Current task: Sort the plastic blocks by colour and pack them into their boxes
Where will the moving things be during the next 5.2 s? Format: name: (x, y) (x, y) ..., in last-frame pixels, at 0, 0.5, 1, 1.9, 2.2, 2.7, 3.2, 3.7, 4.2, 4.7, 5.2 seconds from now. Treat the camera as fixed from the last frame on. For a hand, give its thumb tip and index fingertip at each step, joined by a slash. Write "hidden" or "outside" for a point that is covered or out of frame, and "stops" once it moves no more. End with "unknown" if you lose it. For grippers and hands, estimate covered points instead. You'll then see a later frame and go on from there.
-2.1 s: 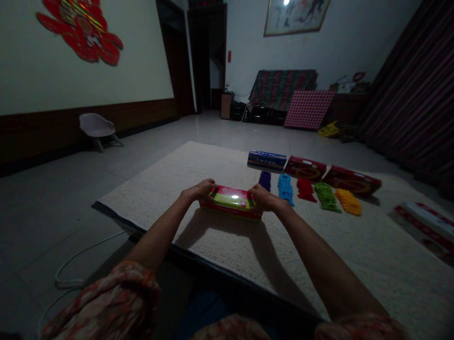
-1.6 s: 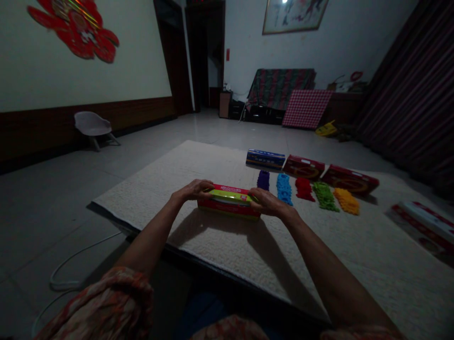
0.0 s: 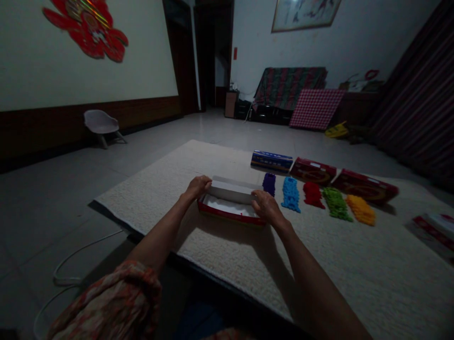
red and yellow-green cardboard box: (231, 206) (231, 207) (232, 209) (229, 194) (227, 187) (232, 183) stops
left hand: (209, 184)/(213, 185) (204, 192)/(211, 187) (206, 194)/(214, 188) (205, 179)/(211, 175) (206, 171)/(210, 170) (210, 167)/(214, 166) (203, 164)/(206, 161) (208, 170)/(210, 168) (206, 172)/(210, 168) unknown
right hand: (253, 201)/(250, 195) (262, 206)/(256, 195) (261, 208)/(256, 199) (259, 193)/(253, 185) (256, 185)/(249, 178) (259, 180)/(253, 176) stops

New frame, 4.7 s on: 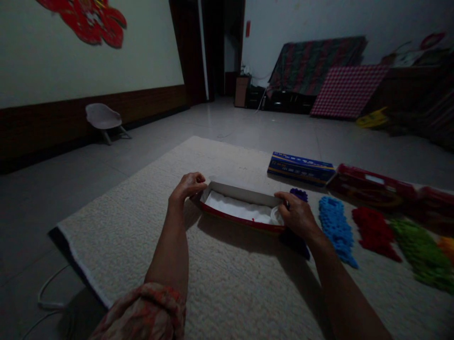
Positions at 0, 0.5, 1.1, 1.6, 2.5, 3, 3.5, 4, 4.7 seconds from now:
right hand: (282, 205)/(273, 195) (282, 205)/(273, 195) (282, 205)/(273, 195) (283, 204)/(273, 196) (287, 200)/(280, 193) (284, 216)/(267, 213) (288, 219)/(275, 224) (289, 220)/(275, 223) (290, 222)/(274, 219)

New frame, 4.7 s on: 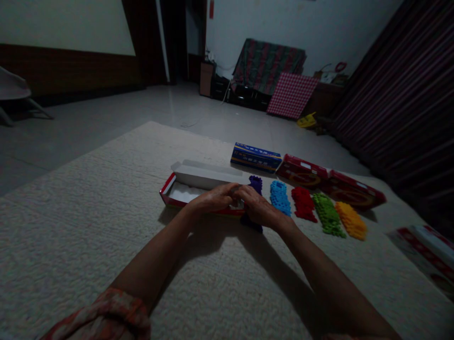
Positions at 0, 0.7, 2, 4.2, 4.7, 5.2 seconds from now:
left hand: (233, 203)/(245, 191) (236, 203)/(239, 181) (234, 197)/(241, 180) (183, 173)/(183, 164) unknown
right hand: (248, 205)/(235, 203) (249, 203)/(237, 203) (268, 210)/(253, 199) (260, 224)/(253, 214) (259, 219)/(255, 218) (259, 217)/(257, 206)

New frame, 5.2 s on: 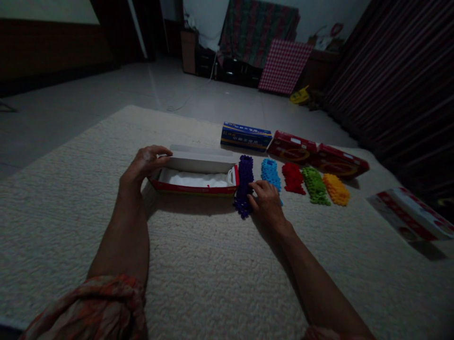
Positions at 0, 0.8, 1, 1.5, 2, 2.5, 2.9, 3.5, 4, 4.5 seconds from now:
solid purple square block: hidden hidden hidden (247, 189) (216, 170) (212, 182) (212, 183) (211, 181) (177, 179) (173, 180)
left hand: (168, 158)/(171, 156) (165, 161)/(172, 160) (165, 161)/(172, 160) (171, 158)/(175, 158) (175, 160)/(181, 159) (176, 160)/(182, 160) (174, 160)/(182, 159) (175, 159)/(180, 158) (173, 159)/(179, 160) (166, 156)/(172, 153)
right hand: (251, 194)/(248, 184) (252, 193)/(249, 190) (254, 193)/(249, 189) (258, 189)/(256, 186) (226, 167)/(222, 165) (221, 177)/(215, 179) (214, 189)/(211, 182) (212, 187)/(207, 180) (177, 183)/(175, 181) (175, 182)/(176, 182)

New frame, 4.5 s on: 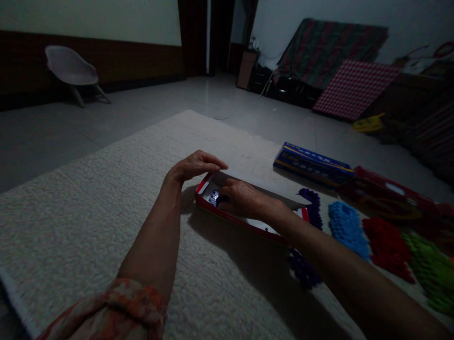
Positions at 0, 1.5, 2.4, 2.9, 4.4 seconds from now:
right hand: (222, 204)/(222, 204) (325, 247)/(319, 241) (263, 205)/(260, 210) (257, 220)/(254, 213) (319, 240)/(314, 230)

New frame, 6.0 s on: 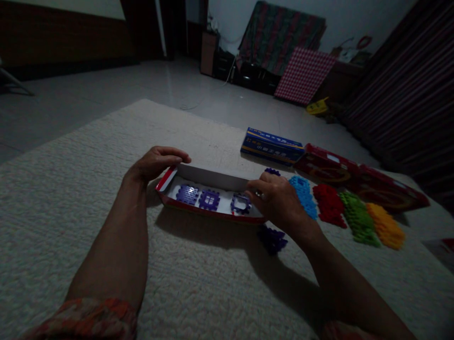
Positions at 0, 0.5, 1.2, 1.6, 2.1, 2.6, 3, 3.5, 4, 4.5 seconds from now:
left hand: (183, 162)/(187, 160) (184, 161)/(188, 160) (183, 161)/(186, 159) (183, 161)/(186, 159) (183, 161)/(186, 159) (183, 159)/(186, 157) (184, 158)/(187, 157) (178, 153)/(181, 147) (174, 150)/(175, 147) (159, 152)/(156, 148)
right hand: (250, 192)/(249, 193) (273, 184)/(270, 186) (239, 199)/(237, 206) (237, 199)/(230, 206) (286, 204)/(282, 203) (279, 206)/(274, 202) (280, 206)/(273, 203) (278, 207)/(275, 204) stops

